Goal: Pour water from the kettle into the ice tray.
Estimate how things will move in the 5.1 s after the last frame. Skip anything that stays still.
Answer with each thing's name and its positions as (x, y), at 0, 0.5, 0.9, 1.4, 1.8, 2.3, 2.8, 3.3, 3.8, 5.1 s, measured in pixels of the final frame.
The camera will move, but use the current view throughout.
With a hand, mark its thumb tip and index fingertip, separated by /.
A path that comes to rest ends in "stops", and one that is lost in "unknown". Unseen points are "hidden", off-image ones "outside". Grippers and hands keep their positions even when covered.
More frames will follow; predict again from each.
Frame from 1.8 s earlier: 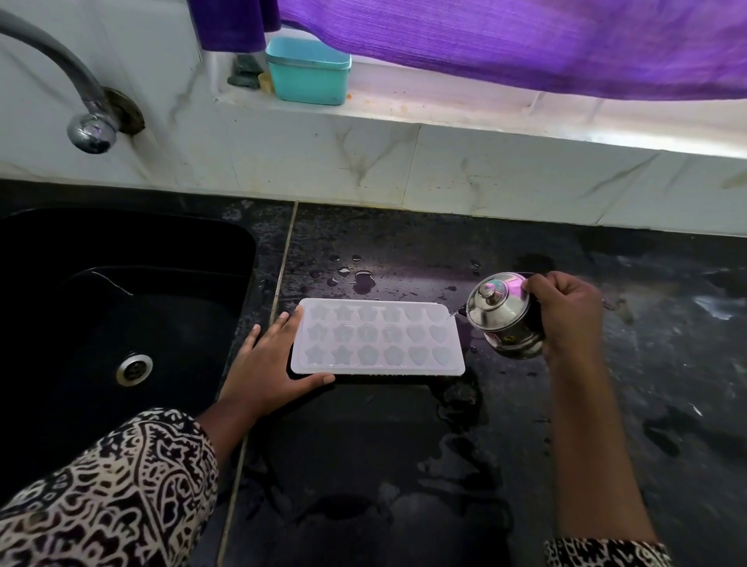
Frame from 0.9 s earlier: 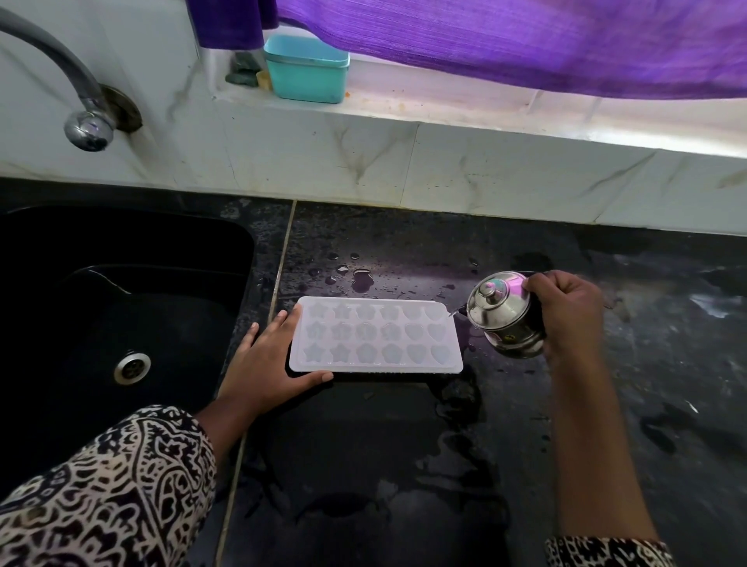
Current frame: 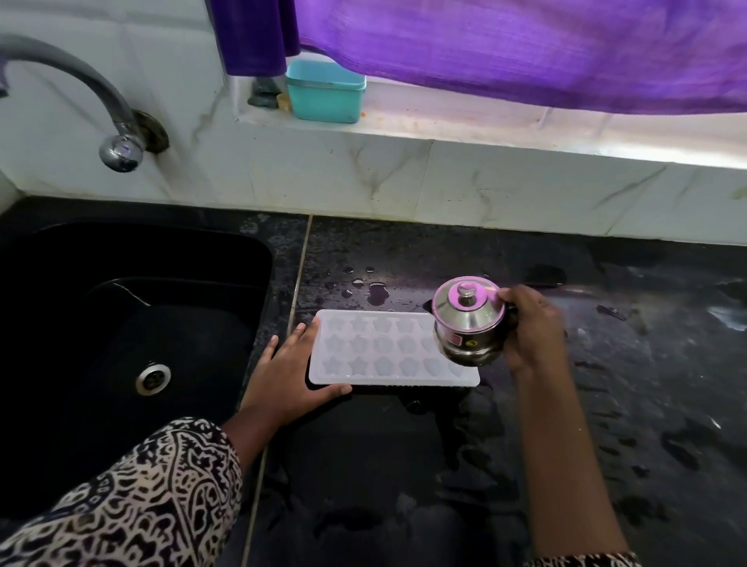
small steel kettle: (470, 319) (410, 322) (389, 325) (371, 333) (378, 337) (379, 338) (376, 338) (399, 341) (411, 346) (404, 346)
right hand: (496, 294)/(504, 300) (432, 295)/(444, 303) (405, 295)/(418, 306) (382, 302)/(392, 313) (389, 307)/(403, 317) (391, 307)/(406, 319) (388, 306)/(400, 319) (420, 311)/(425, 319) (424, 316)/(429, 327) (421, 311)/(433, 326)

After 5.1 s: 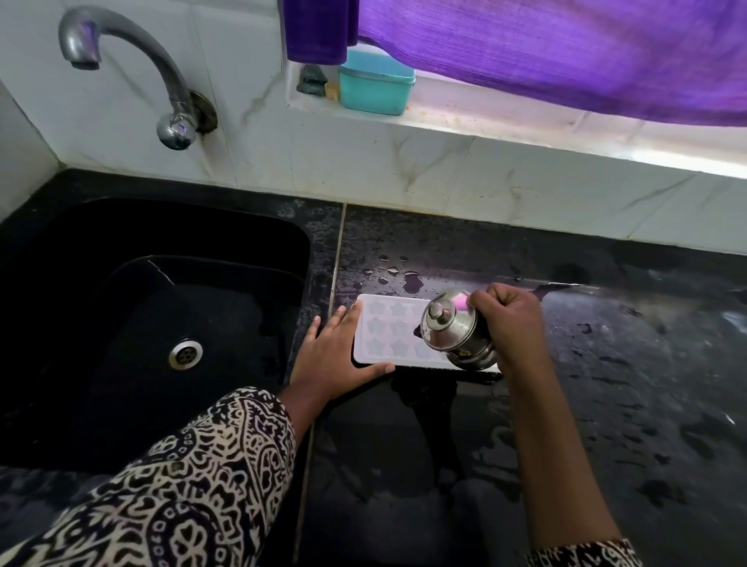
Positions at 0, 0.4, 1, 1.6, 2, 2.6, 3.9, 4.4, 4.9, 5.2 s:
small steel kettle: (456, 330) (457, 331) (465, 331) (468, 335) (462, 331) (488, 334) (489, 326) (494, 326) (497, 326) (509, 334)
right hand: (472, 297)/(487, 312) (472, 297)/(489, 312) (485, 302)/(500, 312) (486, 305)/(499, 318) (478, 304)/(493, 315) (505, 307)/(518, 320) (504, 296)/(519, 313) (511, 296)/(526, 312) (513, 296)/(531, 313) (531, 311)/(540, 317)

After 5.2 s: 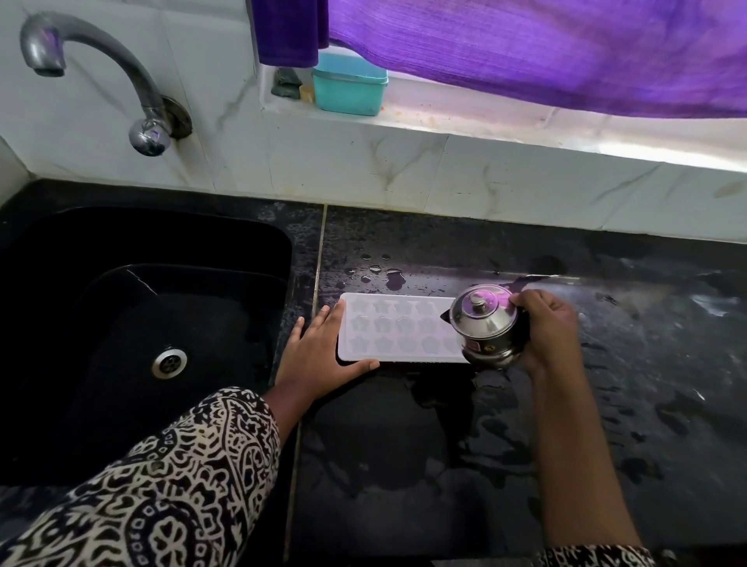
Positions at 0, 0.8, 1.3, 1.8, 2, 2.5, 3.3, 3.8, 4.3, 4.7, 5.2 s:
small steel kettle: (488, 324) (494, 323) (494, 320) (494, 321) (495, 320) (502, 319) (499, 323) (516, 324) (520, 329) (525, 325) (529, 327)
right hand: (508, 301)/(516, 306) (510, 293)/(525, 308) (510, 289)/(528, 306) (509, 289)/(534, 308) (511, 288)/(532, 306) (522, 289)/(543, 305) (514, 290)/(531, 307) (537, 298)/(547, 308) (535, 300)/(556, 318) (539, 295)/(561, 315) (543, 295)/(565, 314)

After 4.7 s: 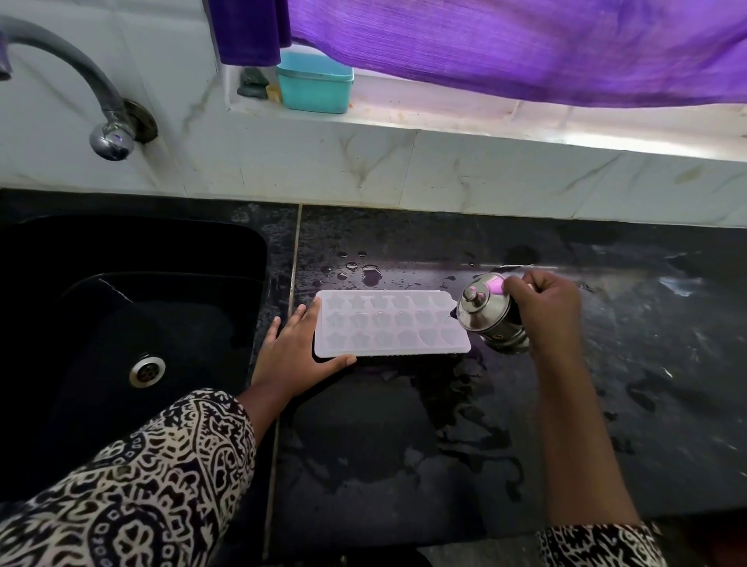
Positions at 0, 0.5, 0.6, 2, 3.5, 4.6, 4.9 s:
small steel kettle: (493, 312) (496, 313) (496, 313) (506, 320) (512, 320) (511, 320) (492, 307)
right hand: (505, 282)/(525, 300) (508, 282)/(528, 299) (508, 281)/(528, 300) (527, 291)/(546, 308) (528, 290)/(550, 310) (537, 295)/(553, 310) (527, 289)/(538, 293)

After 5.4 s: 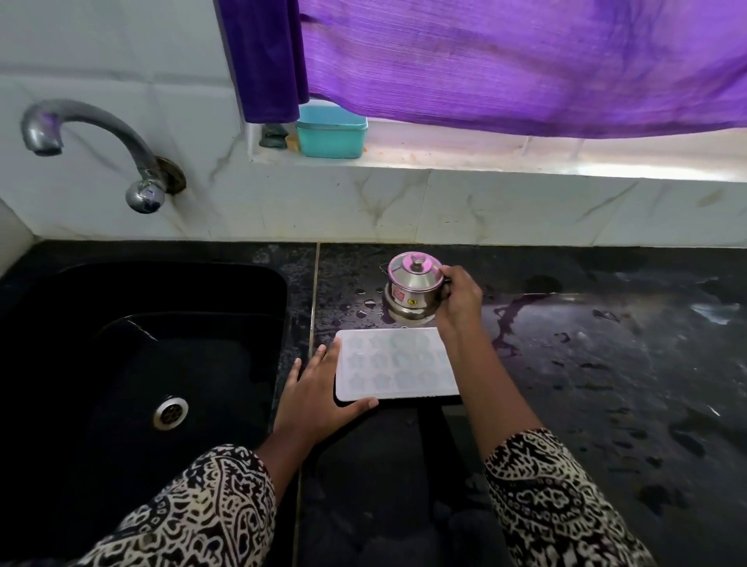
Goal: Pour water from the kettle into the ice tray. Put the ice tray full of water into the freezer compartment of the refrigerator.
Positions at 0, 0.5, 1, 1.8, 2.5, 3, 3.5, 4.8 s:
small steel kettle: (413, 285) (381, 291) stops
white plastic ice tray: (409, 362) (409, 362) (409, 362) (409, 362) (409, 364) (403, 360) (391, 370) (162, 534)
left hand: (375, 398)/(335, 335) (375, 396)/(335, 333) (374, 399)/(335, 334) (324, 362)/(321, 352) (335, 368)/(340, 363) (324, 365)/(336, 361) (307, 379)/(315, 376) outside
right hand: (437, 273)/(444, 273) (406, 279)/(406, 279) (418, 277)/(427, 279) (492, 348)/(490, 338) (482, 362)/(475, 357) (480, 355)/(473, 350) (468, 355)/(460, 355) (273, 457)/(263, 453)

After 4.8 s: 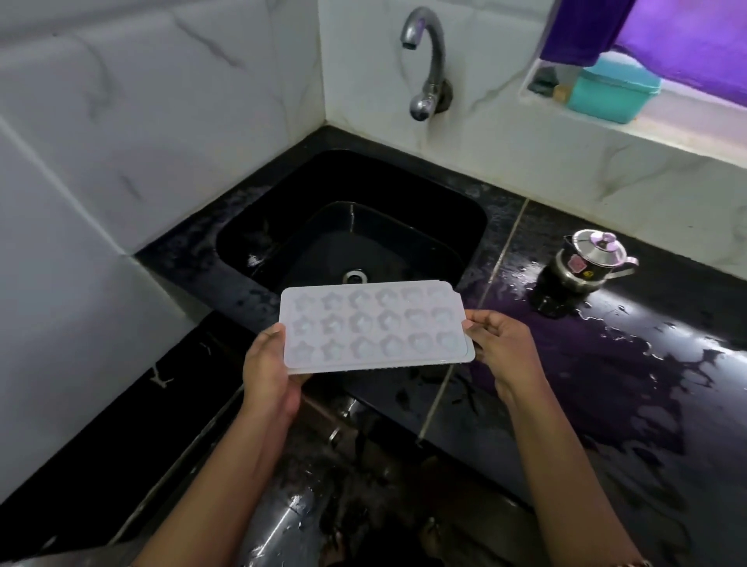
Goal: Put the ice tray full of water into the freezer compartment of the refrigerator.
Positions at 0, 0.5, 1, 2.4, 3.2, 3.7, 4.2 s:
white plastic ice tray: (376, 326) (277, 355) (164, 461) hidden hidden hidden hidden
left hand: (286, 327)/(291, 322) (166, 387)/(181, 375) outside/(44, 556) unknown
right hand: (462, 323)/(458, 315) (366, 328)/(359, 321) (252, 383)/(244, 376) unknown

